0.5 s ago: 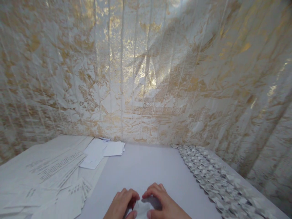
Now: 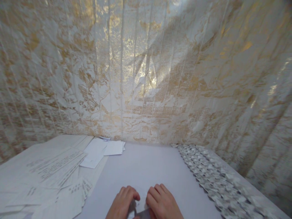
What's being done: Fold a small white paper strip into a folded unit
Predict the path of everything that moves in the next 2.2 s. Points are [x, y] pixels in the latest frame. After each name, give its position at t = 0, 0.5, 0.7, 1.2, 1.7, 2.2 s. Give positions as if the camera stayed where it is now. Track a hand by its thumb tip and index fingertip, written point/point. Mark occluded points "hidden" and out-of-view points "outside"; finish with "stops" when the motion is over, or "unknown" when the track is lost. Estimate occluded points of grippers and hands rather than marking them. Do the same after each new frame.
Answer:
small white paper strip: [141, 208] [141, 207] [141, 205] [141, 202] [143, 203] [141, 207]
right hand: [145, 200]/[146, 203] [149, 206]/[147, 206] [148, 203]/[147, 203] [148, 204]/[147, 202] [153, 207]/[147, 198] [150, 210]/[143, 206]

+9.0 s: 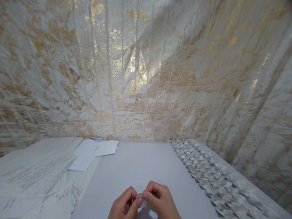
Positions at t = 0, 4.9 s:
small white paper strip: [140, 195] [144, 203]

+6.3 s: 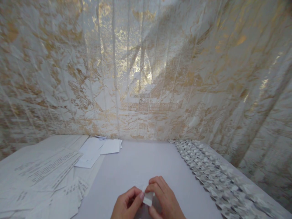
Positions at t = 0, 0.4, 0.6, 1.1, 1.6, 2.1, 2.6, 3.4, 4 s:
small white paper strip: [148, 198] [144, 193] [144, 195] stops
right hand: [153, 204]/[146, 195] [146, 198]/[147, 202] [148, 192]/[149, 198] [146, 195]/[145, 191] [147, 193]/[145, 193] [146, 193]/[145, 195] [147, 193]/[145, 195] [143, 200]/[146, 195] [144, 196]/[144, 192]

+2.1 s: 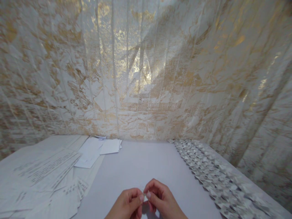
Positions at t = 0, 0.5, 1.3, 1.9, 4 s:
left hand: [146, 192]/[143, 207] [145, 191]/[141, 205] [144, 193]/[142, 197] [143, 193]/[144, 196] [142, 202]/[144, 198]
right hand: [145, 192]/[144, 195] [146, 193]/[144, 195] [142, 199]/[146, 195] [143, 196]/[143, 192] [147, 190]/[148, 190]

